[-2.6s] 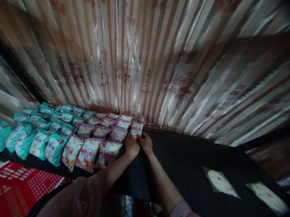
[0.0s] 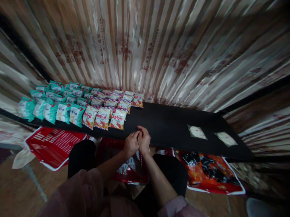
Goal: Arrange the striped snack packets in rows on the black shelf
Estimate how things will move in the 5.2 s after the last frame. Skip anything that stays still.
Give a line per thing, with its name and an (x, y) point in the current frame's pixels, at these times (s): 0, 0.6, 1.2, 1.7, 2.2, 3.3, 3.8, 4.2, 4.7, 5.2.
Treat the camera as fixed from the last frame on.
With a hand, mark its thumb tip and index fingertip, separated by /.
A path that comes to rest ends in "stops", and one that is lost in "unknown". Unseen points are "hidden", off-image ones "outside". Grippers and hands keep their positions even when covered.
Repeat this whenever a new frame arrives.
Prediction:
left hand: (137, 138)/(140, 132) (126, 162)/(127, 159) (132, 161)/(130, 162) (127, 162)/(127, 160) (126, 162)/(125, 159) unknown
right hand: (142, 132)/(137, 127) (140, 161)/(137, 156) (137, 166)/(136, 160) (138, 162)/(139, 158) (137, 159)/(138, 160) (135, 158)/(136, 161) (135, 158)/(135, 161) (136, 159)/(136, 162) (134, 159)/(134, 162) (135, 161)/(136, 157)

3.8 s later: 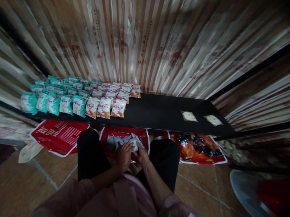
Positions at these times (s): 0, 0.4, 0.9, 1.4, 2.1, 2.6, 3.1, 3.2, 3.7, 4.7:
striped snack packet: (133, 145) (133, 147) (134, 147) (134, 147) (132, 147) (133, 144) (133, 145) (134, 145) (136, 142) (136, 135)
left hand: (130, 152)/(136, 148) (133, 156)/(138, 150) (132, 153)/(136, 151) (131, 152)/(137, 148) (130, 148)/(135, 144) (132, 145)/(134, 139) (132, 141)/(132, 136) (132, 139)/(132, 135) (135, 137)/(134, 137) (133, 135)/(133, 133)
right hand: (136, 141)/(137, 144) (137, 142)/(137, 145) (136, 141)/(136, 144) (137, 143)/(137, 140) (134, 146)/(132, 142) (134, 146)/(132, 144) (137, 144)/(135, 144) (138, 143)/(135, 144) (141, 140)/(136, 141) (140, 136)/(136, 135)

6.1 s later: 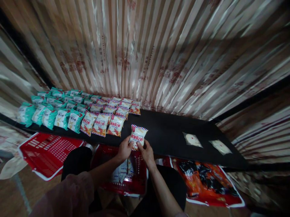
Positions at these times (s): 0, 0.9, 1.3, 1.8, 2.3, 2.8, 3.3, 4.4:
striped snack packet: (137, 137) (138, 125) (138, 120) (138, 115) (138, 110) (137, 109) (137, 109) (135, 111)
left hand: (132, 141)/(133, 137) (133, 130)/(133, 126) (133, 128)/(133, 122) (133, 126)/(132, 118) (132, 126)/(133, 117) (132, 126)/(133, 117) (132, 127)/(133, 117) (130, 144)/(136, 142)
right hand: (138, 142)/(139, 139) (139, 131)/(139, 130) (139, 126)/(139, 125) (138, 120)/(139, 120) (138, 115)/(139, 116) (137, 114)/(141, 111) (137, 115)/(141, 112) (134, 142)/(132, 140)

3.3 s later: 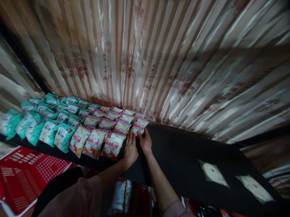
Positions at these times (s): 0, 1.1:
striped snack packet: (140, 125) (138, 131)
left hand: (133, 148)/(134, 135) (128, 176)/(136, 172)
right hand: (139, 133)/(144, 127) (134, 180)/(131, 173)

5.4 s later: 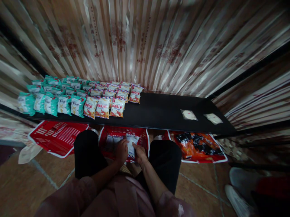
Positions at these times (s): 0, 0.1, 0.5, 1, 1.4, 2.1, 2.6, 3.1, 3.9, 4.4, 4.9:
striped snack packet: (131, 147) (131, 148) (132, 148) (131, 149) (131, 149) (130, 149) (130, 148) (130, 148) (130, 145) (133, 142) (135, 140)
left hand: (126, 146)/(129, 143) (126, 146)/(130, 144) (133, 153)/(134, 145) (134, 160)/(134, 145) (130, 157)/(133, 146) (126, 155)/(131, 145) (127, 155)/(132, 145) (132, 150)/(133, 143) (133, 144)/(133, 140) (134, 136)/(132, 133) (135, 138)/(134, 136)

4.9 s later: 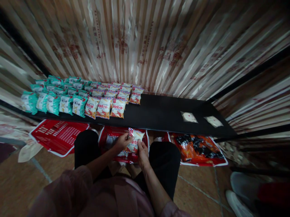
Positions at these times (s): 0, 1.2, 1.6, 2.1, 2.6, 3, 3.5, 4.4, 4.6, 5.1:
striped snack packet: (135, 140) (133, 134) (135, 132) (137, 126) (139, 120) (139, 116) (139, 111) (138, 105) (138, 103) (137, 100)
left hand: (135, 138)/(134, 137) (133, 133)/(132, 134) (134, 132)/(133, 131) (133, 129)/(133, 126) (134, 123)/(133, 120) (134, 118)/(133, 116) (134, 116)/(133, 112) (134, 118)/(134, 109) (134, 117)/(133, 108) (134, 114)/(133, 104)
right hand: (139, 140)/(136, 139) (135, 141)/(135, 137) (136, 138)/(137, 133) (139, 132)/(137, 129) (140, 124)/(139, 123) (140, 120)/(139, 119) (140, 116)/(140, 115) (138, 110)/(138, 109) (138, 108)/(138, 107) (137, 105)/(137, 103)

